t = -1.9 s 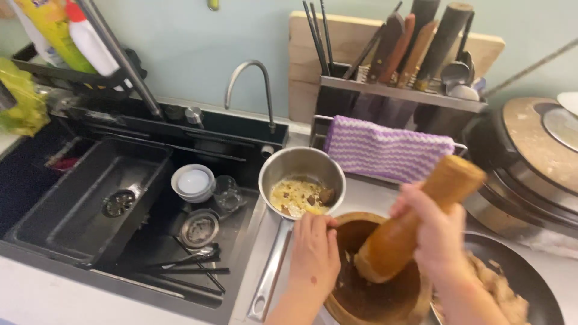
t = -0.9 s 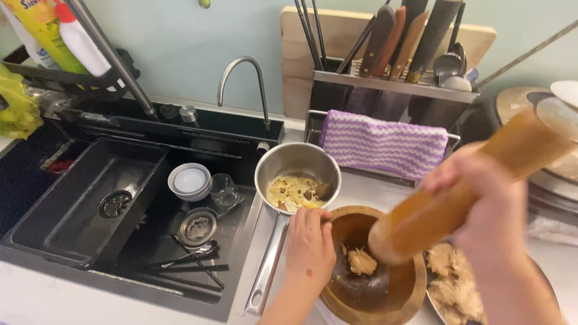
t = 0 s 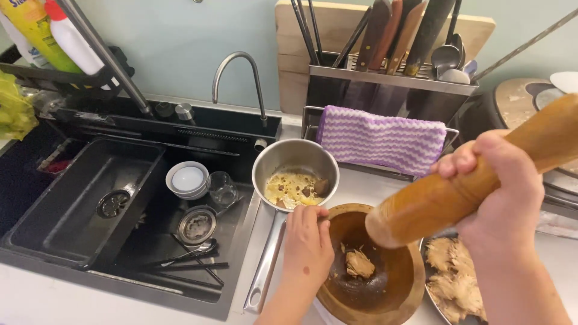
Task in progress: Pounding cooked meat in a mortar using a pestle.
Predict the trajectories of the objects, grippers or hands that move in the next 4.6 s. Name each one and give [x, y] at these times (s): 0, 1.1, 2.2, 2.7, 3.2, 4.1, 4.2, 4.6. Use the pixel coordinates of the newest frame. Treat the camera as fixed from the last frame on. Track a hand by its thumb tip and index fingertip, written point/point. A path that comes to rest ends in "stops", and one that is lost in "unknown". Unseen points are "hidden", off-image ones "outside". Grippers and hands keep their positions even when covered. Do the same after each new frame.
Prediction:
wooden pestle: [471, 178] [419, 211] [467, 205] [417, 229] [434, 227] [515, 197] [513, 186] [476, 187]
left hand: [324, 225]/[322, 217] [332, 213]/[330, 203] [334, 216]/[332, 208] [333, 216]/[330, 208] [337, 218]/[336, 211] [354, 241]/[354, 238] [346, 230]/[353, 219] [330, 224]/[339, 210]
right hand: [476, 149]/[470, 157] [408, 179]/[410, 181] [491, 173]/[485, 182] [405, 212]/[413, 207] [431, 201]/[431, 202] [572, 158]/[558, 178] [569, 144]/[548, 161] [503, 149]/[490, 170]

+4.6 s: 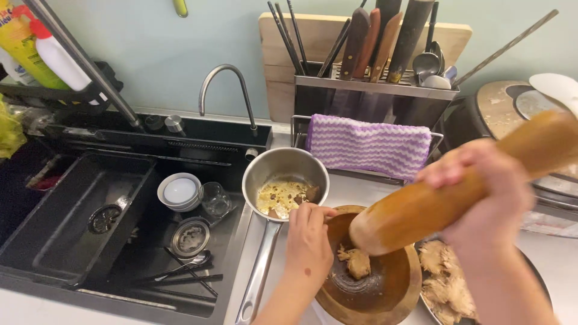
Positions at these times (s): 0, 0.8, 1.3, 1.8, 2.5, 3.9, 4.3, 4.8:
wooden pestle: [459, 188] [456, 200] [466, 195] [440, 210] [463, 197] [436, 243] [461, 223] [415, 248]
right hand: [481, 151]/[471, 172] [472, 173]/[461, 186] [508, 159]/[491, 179] [429, 190]/[428, 200] [482, 169]/[468, 182] [445, 229]/[438, 230] [457, 213]/[443, 213] [398, 232]/[408, 225]

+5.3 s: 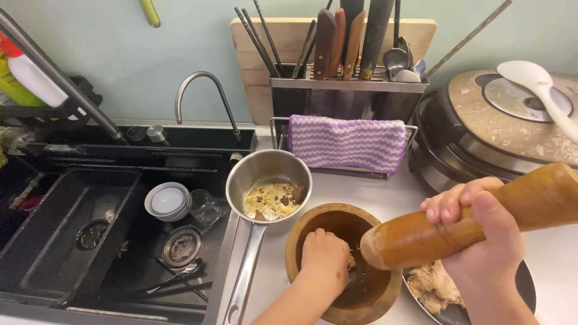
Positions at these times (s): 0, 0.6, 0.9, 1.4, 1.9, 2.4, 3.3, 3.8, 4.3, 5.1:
wooden pestle: [470, 220] [470, 213] [453, 203] [381, 228] [397, 211] [420, 202] [430, 210] [436, 208] [463, 211] [431, 187]
piece of cooked meat: [350, 260] [346, 257] [341, 263] [341, 263] [341, 263] [341, 263] [341, 263] [341, 263] [352, 262] [328, 259]
left hand: [336, 269]/[334, 258] [331, 253]/[330, 243] [320, 227]/[318, 214] [307, 228]/[311, 215] [304, 228]/[307, 217] [303, 228]/[307, 221] [304, 228]/[308, 221] [302, 227]/[308, 222] [351, 267]/[339, 250] [314, 218]/[315, 207]
right hand: [484, 200]/[472, 214] [496, 190]/[481, 207] [476, 186]/[453, 200] [370, 218]/[373, 218] [389, 194]/[389, 197] [408, 189]/[404, 196] [460, 199]/[435, 200] [475, 193]/[450, 204] [528, 193]/[495, 207] [441, 167]/[424, 176]

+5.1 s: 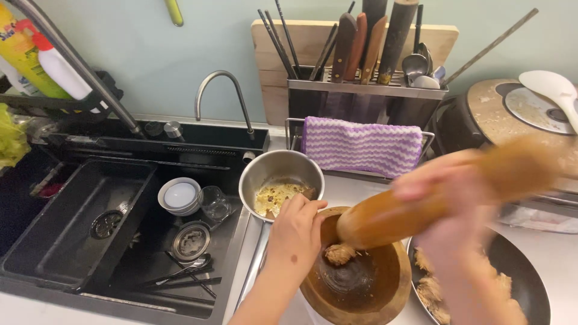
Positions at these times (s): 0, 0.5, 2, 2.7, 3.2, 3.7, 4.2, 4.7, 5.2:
wooden pestle: [445, 194] [363, 221] [439, 178] [396, 212] [424, 200] [428, 191] [379, 218] [384, 217] [479, 218]
piece of cooked meat: [340, 254] [340, 254] [340, 254] [340, 254] [340, 254] [340, 254] [340, 254] [340, 254] [357, 259]
left hand: [323, 219]/[325, 208] [313, 225]/[312, 210] [312, 225]/[309, 213] [312, 225]/[309, 214] [312, 225]/[310, 216] [313, 227]/[310, 217] [312, 227]/[309, 217] [315, 228]/[313, 221] [352, 268]/[342, 261]
right hand: [457, 174]/[438, 182] [354, 198]/[356, 201] [446, 149]/[438, 160] [386, 190]/[388, 193] [415, 177]/[413, 183] [434, 169]/[424, 183] [366, 199]/[367, 202] [372, 197]/[377, 200] [505, 191]/[489, 211]

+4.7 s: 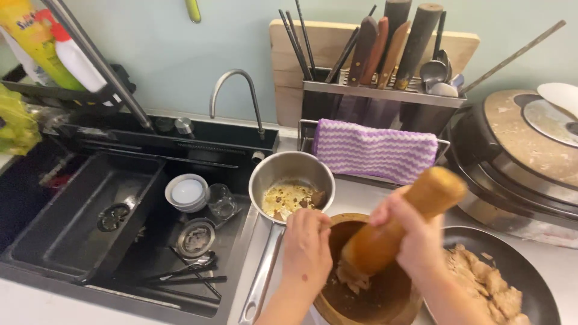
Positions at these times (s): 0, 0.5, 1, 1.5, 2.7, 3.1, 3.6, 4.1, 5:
wooden pestle: [401, 222] [504, 229] [518, 218] [478, 221] [460, 212] [467, 213] [478, 213] [441, 229] [504, 230]
piece of cooked meat: [353, 278] [373, 265] [372, 272] [360, 273] [360, 273] [360, 273] [360, 273] [360, 273] [376, 274]
left hand: [327, 230]/[326, 222] [363, 273]/[352, 264] [348, 249]/[348, 242] [332, 232]/[342, 226] [322, 229]/[324, 215] [323, 229]/[324, 217] [324, 230]/[327, 219] [325, 229]/[327, 219] [363, 279]/[356, 263]
right hand: [389, 201]/[394, 205] [534, 202]/[515, 222] outside/[559, 209] [529, 204]/[497, 213] [495, 189]/[468, 207] [496, 186]/[474, 201] [512, 190]/[485, 208] [471, 202]/[451, 203] [551, 212]/[518, 226]

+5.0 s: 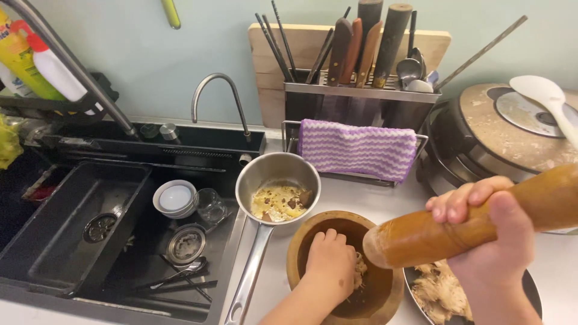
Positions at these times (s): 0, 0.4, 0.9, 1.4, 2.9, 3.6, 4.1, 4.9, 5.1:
wooden pestle: [471, 220] [478, 224] [475, 228] [472, 214] [366, 240] [436, 223] [405, 252] [461, 219] [473, 230]
piece of cooked meat: [359, 270] [361, 272] [353, 263] [346, 277] [346, 277] [346, 277] [351, 279] [356, 281] [355, 271]
left hand: [350, 276]/[343, 261] [354, 287]/[343, 267] [342, 266]/[339, 263] [337, 256]/[337, 245] [306, 234]/[310, 222] [307, 234]/[311, 223] [308, 233]/[313, 224] [349, 286]/[342, 267] [344, 278]/[339, 270]
right hand: [510, 201]/[484, 216] [524, 201]/[494, 216] [522, 202]/[494, 219] [542, 189]/[505, 208] [373, 215]/[372, 215] [487, 206]/[464, 208] [400, 240]/[394, 240] [500, 204]/[479, 214] [511, 216]/[487, 225]

